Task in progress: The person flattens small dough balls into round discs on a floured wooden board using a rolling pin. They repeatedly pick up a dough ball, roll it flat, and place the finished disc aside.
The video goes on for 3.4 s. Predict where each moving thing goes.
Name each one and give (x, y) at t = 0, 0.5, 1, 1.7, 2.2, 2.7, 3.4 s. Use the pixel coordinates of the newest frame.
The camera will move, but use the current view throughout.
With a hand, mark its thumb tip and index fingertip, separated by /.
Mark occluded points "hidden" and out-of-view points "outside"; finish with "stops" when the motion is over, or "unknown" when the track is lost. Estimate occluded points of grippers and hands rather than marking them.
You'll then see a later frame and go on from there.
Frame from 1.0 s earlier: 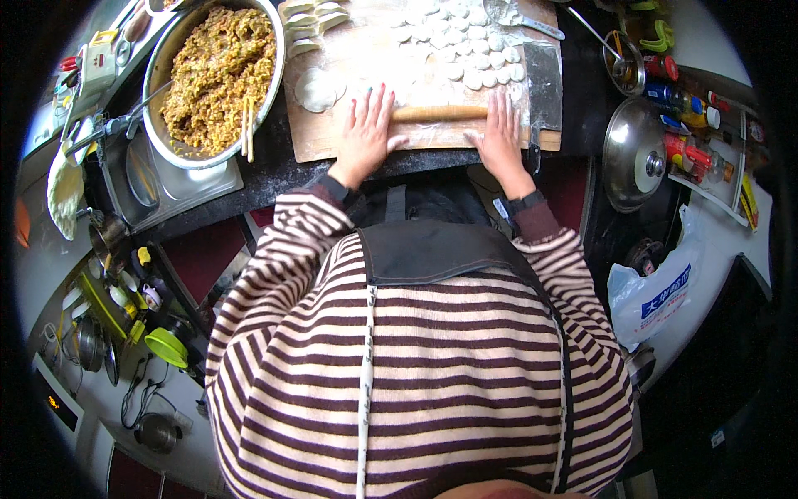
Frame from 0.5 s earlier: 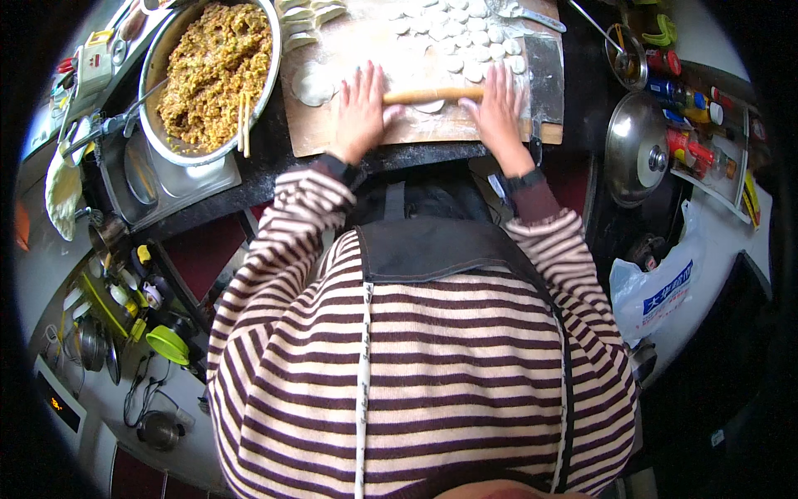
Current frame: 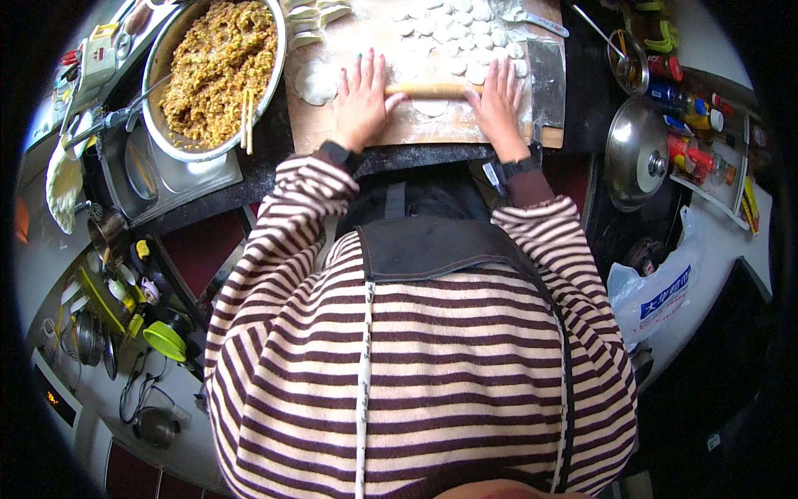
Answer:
wooden rolling pin: (430, 90) (434, 110) (435, 117) (394, 138) (419, 143) (422, 139) (436, 110)
flat round dough disc: (430, 106) (430, 104) (430, 104) (324, 83) (315, 81) stops
small dough ball: (456, 66) (456, 66) (456, 66) (456, 66) (456, 66) (435, 73) (428, 114)
left hand: (405, 109)/(380, 68) (403, 124)/(383, 79) (392, 124)/(395, 106) (380, 144)/(384, 134) (397, 141)/(402, 133) (394, 138)/(400, 129) (398, 111)/(398, 103)
right hand: (464, 98)/(500, 67) (463, 109)/(499, 76) (467, 117)/(491, 89) (346, 78)/(345, 56) (434, 104)/(425, 74) (432, 70)/(434, 63) (480, 107)/(479, 76)

